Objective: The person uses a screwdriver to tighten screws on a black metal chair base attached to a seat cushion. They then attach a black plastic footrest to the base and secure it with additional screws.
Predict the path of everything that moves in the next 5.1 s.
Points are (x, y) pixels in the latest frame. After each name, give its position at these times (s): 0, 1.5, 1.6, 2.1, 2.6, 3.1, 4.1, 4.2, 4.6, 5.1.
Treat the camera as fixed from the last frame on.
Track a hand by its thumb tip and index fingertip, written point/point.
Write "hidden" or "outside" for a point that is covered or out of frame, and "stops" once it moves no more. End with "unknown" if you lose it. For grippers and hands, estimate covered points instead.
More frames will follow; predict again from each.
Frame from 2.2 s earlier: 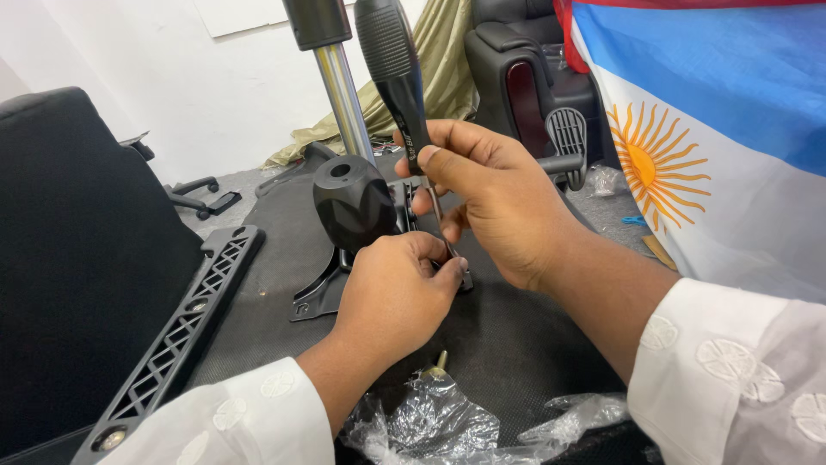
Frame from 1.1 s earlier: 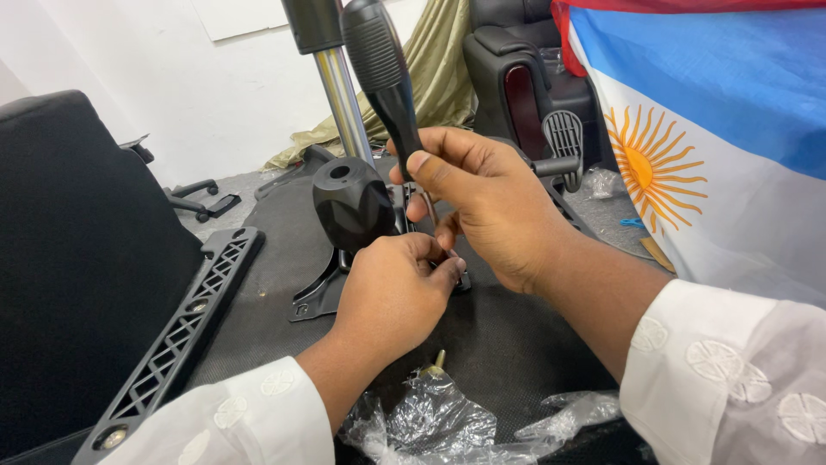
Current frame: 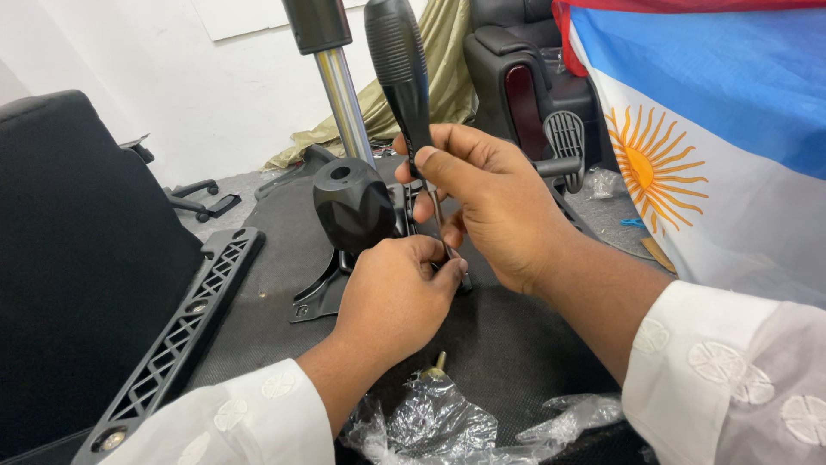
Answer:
right hand: (421, 158)/(403, 152) (423, 150)/(392, 145) (422, 156)/(401, 159) (412, 167)/(397, 160) (427, 156)/(396, 157) (432, 154)/(407, 145) (407, 171)/(408, 151) (419, 164)/(405, 140) (405, 178)/(414, 150) (414, 169)/(421, 158)

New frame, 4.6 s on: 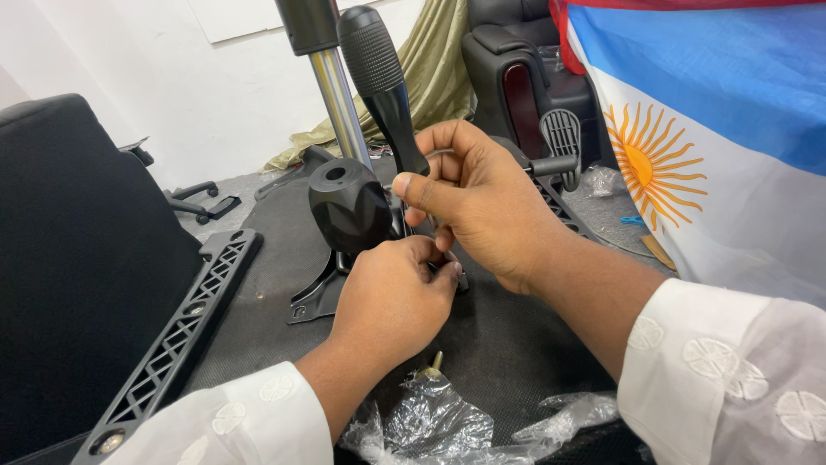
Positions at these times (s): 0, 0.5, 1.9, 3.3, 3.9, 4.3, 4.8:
right hand: (400, 181)/(409, 153) (409, 172)/(417, 161) (409, 166)/(395, 171) (397, 176)/(403, 164) (406, 172)/(381, 165) (397, 182)/(414, 166) (397, 180)/(400, 168)

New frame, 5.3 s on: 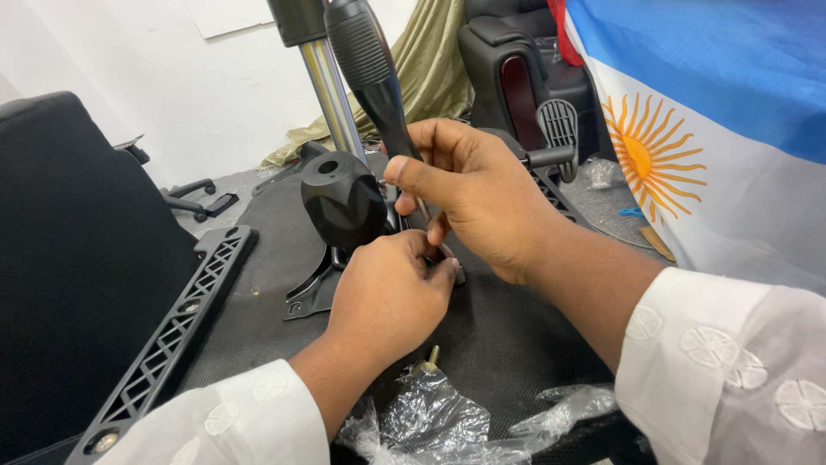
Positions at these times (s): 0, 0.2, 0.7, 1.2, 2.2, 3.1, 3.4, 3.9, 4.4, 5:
black-handled screwdriver: (390, 120) (398, 119) (383, 124) (385, 124) (394, 121) (402, 121) (386, 126) (392, 124) (411, 123) (391, 124)
right hand: (391, 167)/(386, 159) (383, 175)/(398, 156) (382, 185)/(398, 166) (388, 180)/(398, 160) (398, 165)/(390, 160) (394, 166)/(387, 157) (388, 176)/(391, 171) (402, 167)/(391, 163) (417, 155)/(391, 152) (390, 174)/(381, 166)

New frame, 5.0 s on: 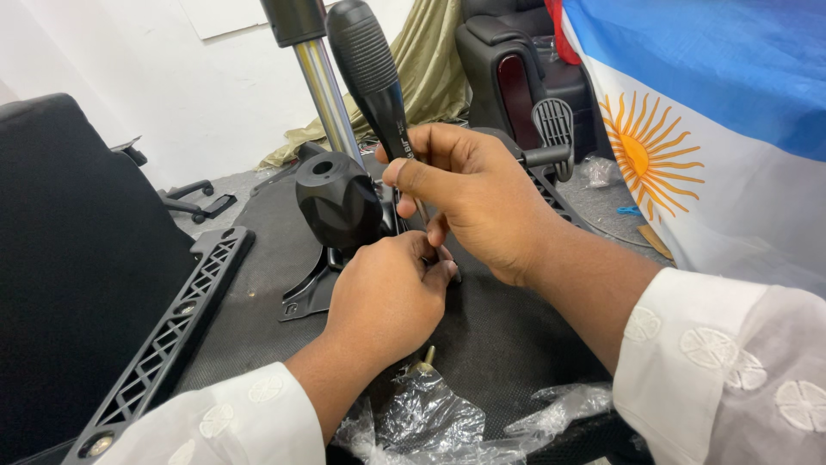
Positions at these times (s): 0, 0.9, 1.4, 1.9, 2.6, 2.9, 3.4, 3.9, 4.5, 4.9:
right hand: (388, 171)/(379, 163) (386, 174)/(383, 173) (388, 174)/(386, 171) (402, 162)/(382, 161) (388, 169)/(385, 179) (393, 167)/(384, 177) (388, 170)/(393, 162) (385, 180)/(400, 167) (385, 178)/(402, 168) (384, 172)/(382, 176)

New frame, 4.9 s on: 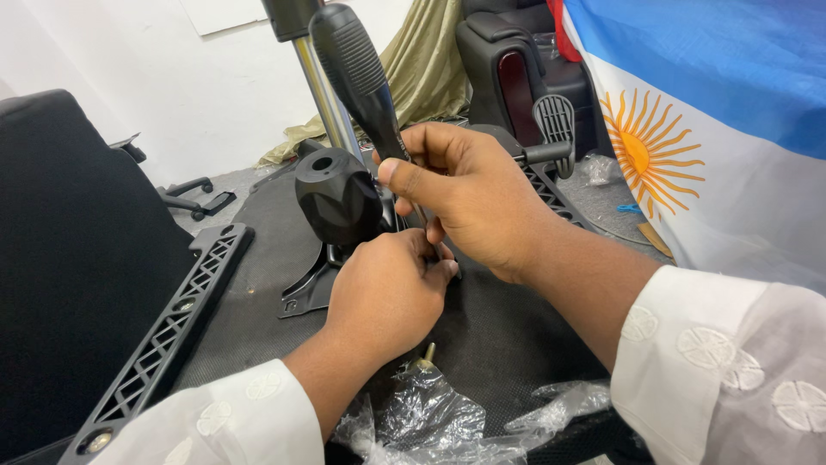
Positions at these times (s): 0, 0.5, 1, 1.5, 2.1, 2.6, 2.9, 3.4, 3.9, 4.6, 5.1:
black-handled screwdriver: (378, 124) (390, 120) (403, 118) (387, 120) (408, 118) (410, 117) (401, 119) (389, 122) (407, 117) stops
right hand: (384, 167)/(381, 172) (408, 158)/(380, 158) (394, 162)/(389, 151) (382, 176)/(396, 160) (393, 164)/(389, 143) (406, 154)/(393, 134) (398, 164)/(385, 141) (390, 173)/(381, 165) (393, 167)/(402, 157) (405, 158)/(391, 147) (395, 151)/(391, 154)

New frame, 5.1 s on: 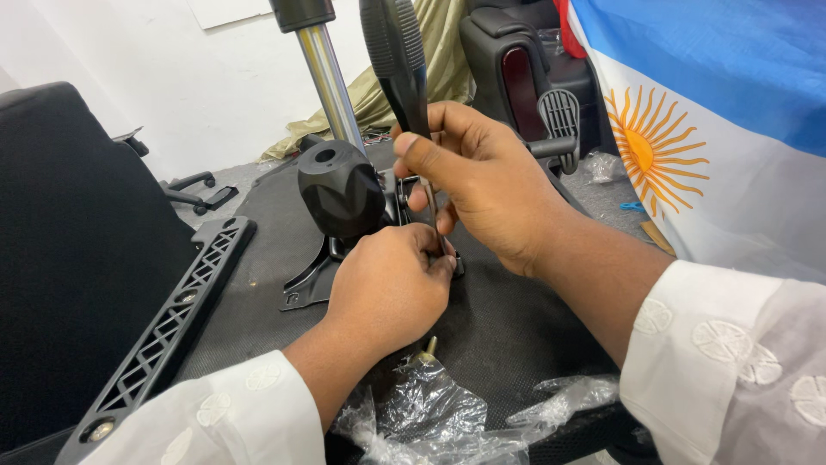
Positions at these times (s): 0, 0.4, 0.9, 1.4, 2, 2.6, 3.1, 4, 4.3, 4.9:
black-handled screwdriver: (412, 112) (406, 113) (405, 114) (429, 114) (411, 114) (407, 114) (428, 113) (417, 114) (414, 115) (411, 117)
left hand: (449, 265)/(444, 266) (441, 244)/(448, 246) (440, 240)/(448, 246) (440, 240)/(446, 248) (438, 239)/(445, 251) (446, 239)/(448, 250) (440, 234)/(451, 238) stops
right hand: (400, 141)/(396, 145) (396, 157)/(407, 155) (408, 150)/(397, 150) (428, 141)/(391, 126) (421, 149)/(389, 141) (423, 151)/(396, 147) (397, 164)/(426, 145) (394, 148)/(380, 131) (406, 146)/(384, 133) (415, 149)/(386, 130)

